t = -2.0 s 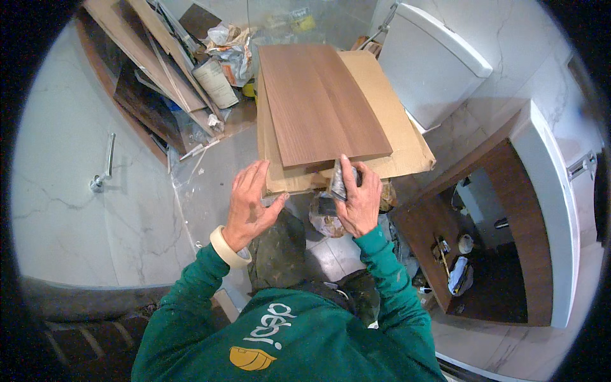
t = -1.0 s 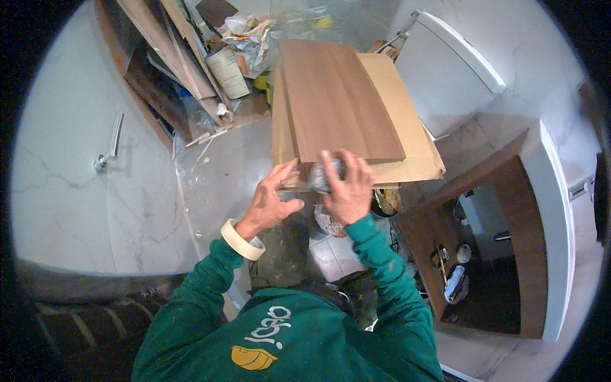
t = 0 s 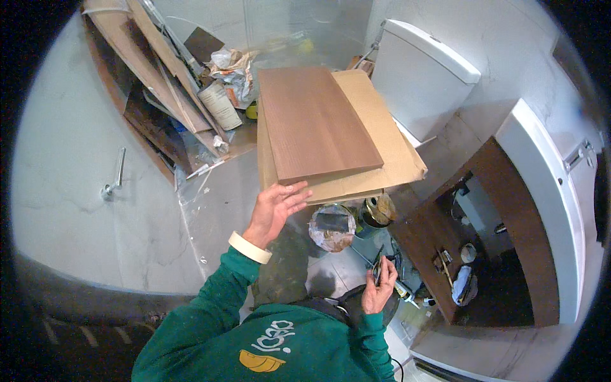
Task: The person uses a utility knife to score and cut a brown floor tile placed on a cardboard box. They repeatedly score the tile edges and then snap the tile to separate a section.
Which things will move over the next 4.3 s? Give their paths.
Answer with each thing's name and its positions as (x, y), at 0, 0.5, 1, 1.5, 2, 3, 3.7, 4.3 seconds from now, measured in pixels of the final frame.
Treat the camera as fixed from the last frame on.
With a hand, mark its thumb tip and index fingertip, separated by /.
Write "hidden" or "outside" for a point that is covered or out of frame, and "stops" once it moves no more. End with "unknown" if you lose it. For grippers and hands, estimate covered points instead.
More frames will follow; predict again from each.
worn gray sandpaper pad: (378, 270) (371, 279) (365, 273) (364, 266) (344, 232) (340, 190) (292, 202) (306, 239)
left hand: (287, 185)/(295, 180) (310, 179)/(326, 176) (292, 187)/(308, 181) (264, 193)/(281, 185) (295, 183)/(318, 180) (253, 168)/(268, 171) (235, 167)/(248, 167) (248, 174)/(265, 177)
right hand: (369, 273)/(383, 256) (362, 279)/(376, 263) (355, 274)/(369, 257) (351, 268)/(361, 254) (350, 223)/(339, 216) (355, 178)/(350, 176) (309, 189)/(298, 182) (312, 232)/(299, 223)

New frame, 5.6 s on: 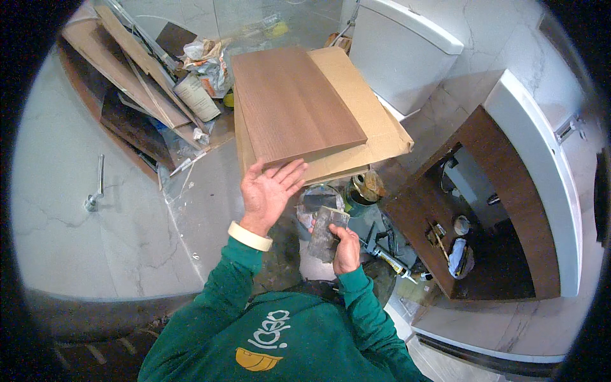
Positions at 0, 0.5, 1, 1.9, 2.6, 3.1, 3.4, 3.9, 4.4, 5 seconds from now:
worn gray sandpaper pad: (327, 234) (305, 186) (278, 189) (343, 227) (361, 225) (324, 170) (310, 166) (325, 160) (388, 199) (379, 246)
left hand: (258, 157)/(288, 159) (213, 179)/(241, 171) (198, 186)/(220, 175) (318, 183)/(325, 148) (312, 182)/(321, 153) (252, 197)/(250, 162) (268, 194)/(265, 157) (268, 194)/(265, 159) (289, 190)/(293, 156) (353, 144)/(358, 124)
right hand: (331, 226)/(322, 217) (312, 177)/(298, 170) (287, 171)/(279, 172) (351, 218)/(342, 208) (363, 216)/(360, 204) (319, 182)/(332, 149) (307, 179)/(322, 148) (326, 171)/(343, 144) (380, 204)/(396, 185) (373, 250)/(385, 235)

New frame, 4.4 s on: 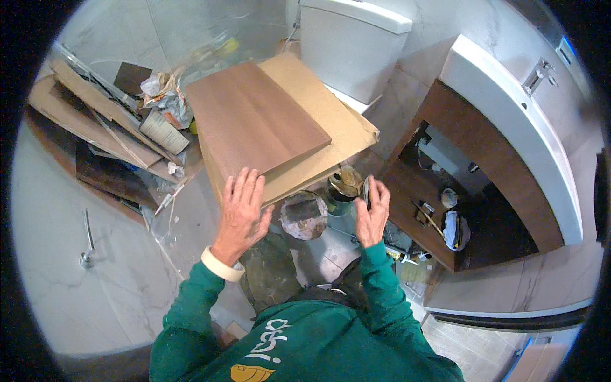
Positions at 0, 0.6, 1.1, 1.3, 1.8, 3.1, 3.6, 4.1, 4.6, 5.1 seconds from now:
worn gray sandpaper pad: (366, 193) (369, 240) (368, 244) (368, 244) (358, 239) (273, 193) (267, 189) (249, 200) (332, 193) (337, 225)
left hand: (266, 207)/(261, 174) (320, 146)/(320, 126) (322, 144)/(322, 123) (315, 149)/(312, 126) (224, 196)/(205, 172) (235, 211)/(220, 188) (238, 211)/(235, 187) (234, 214)/(236, 188) (232, 198)/(234, 189) (252, 175)/(242, 174)
right hand: (359, 200)/(371, 177) (363, 245)/(372, 227) (362, 248)/(372, 230) (361, 249)/(370, 231) (351, 246)/(357, 225) (283, 211)/(274, 177) (279, 197)/(260, 173) (267, 207)/(245, 185) (334, 208)/(330, 174) (337, 236)/(339, 208)

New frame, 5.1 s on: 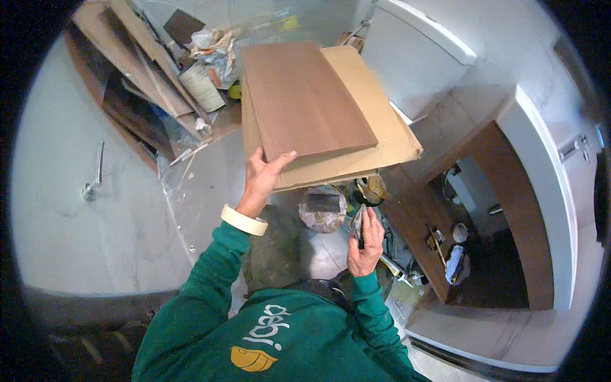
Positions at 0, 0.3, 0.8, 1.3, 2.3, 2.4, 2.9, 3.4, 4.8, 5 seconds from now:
worn gray sandpaper pad: (358, 226) (361, 234) (359, 242) (368, 250) (359, 236) (359, 234) (367, 231) (363, 229) (265, 190) (252, 188)
left hand: (292, 154)/(279, 149) (284, 155)/(277, 153) (284, 147)/(282, 147) (323, 147)/(318, 152) (267, 124)/(267, 129) (265, 113)/(266, 119) (258, 99)/(263, 107) (268, 145)/(271, 149) (265, 200)/(268, 186) (241, 178)/(248, 173)
right hand: (354, 238)/(365, 210) (357, 246)/(369, 220) (355, 254)/(367, 230) (363, 256)/(375, 235) (356, 248)/(365, 225) (356, 247)/(365, 224) (361, 235)/(373, 211) (355, 236)/(367, 210) (258, 223)/(267, 175) (261, 221)/(265, 178)

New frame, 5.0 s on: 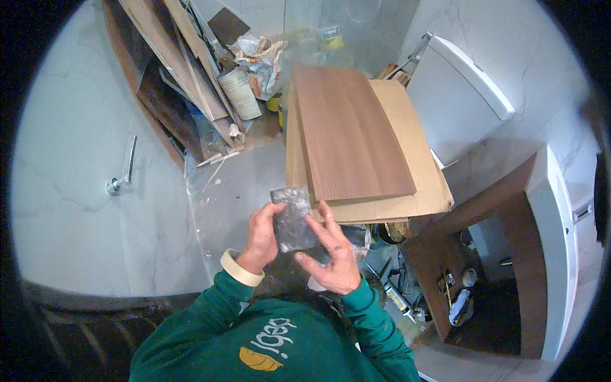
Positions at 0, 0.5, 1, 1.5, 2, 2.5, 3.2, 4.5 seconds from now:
worn gray sandpaper pad: (293, 219) (309, 173) (293, 93) (295, 93) (296, 121) (295, 111) (267, 164) (291, 202)
left hand: (281, 206)/(289, 201) (313, 156)/(315, 155) (296, 81)/(296, 82) (298, 81)/(299, 83) (298, 104)/(300, 105) (300, 101)/(301, 101) (276, 157)/(278, 151) (311, 200)/(299, 188)
right hand: (300, 254)/(310, 213) (374, 156)/(387, 145) (379, 158)/(392, 144) (378, 159)/(391, 145) (377, 160)/(391, 146) (377, 159)/(390, 146) (375, 154)/(389, 142) (371, 154)/(385, 141)

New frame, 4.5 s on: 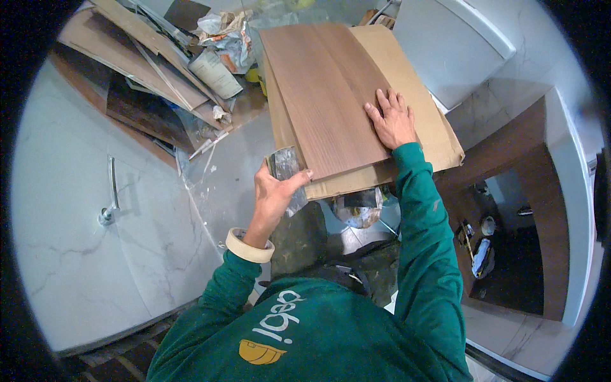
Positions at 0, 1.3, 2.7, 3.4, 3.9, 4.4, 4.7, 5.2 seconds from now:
worn gray sandpaper pad: (287, 178) (291, 183) (289, 162) (285, 201) (299, 206) (288, 184) (275, 148) (250, 128)
left hand: (309, 171)/(293, 160) (305, 169)/(301, 167) (306, 161)/(300, 157) (289, 211)/(295, 171) (295, 218)/(310, 173) (283, 197)/(305, 147) (271, 162)/(293, 115) (261, 113)/(261, 108)

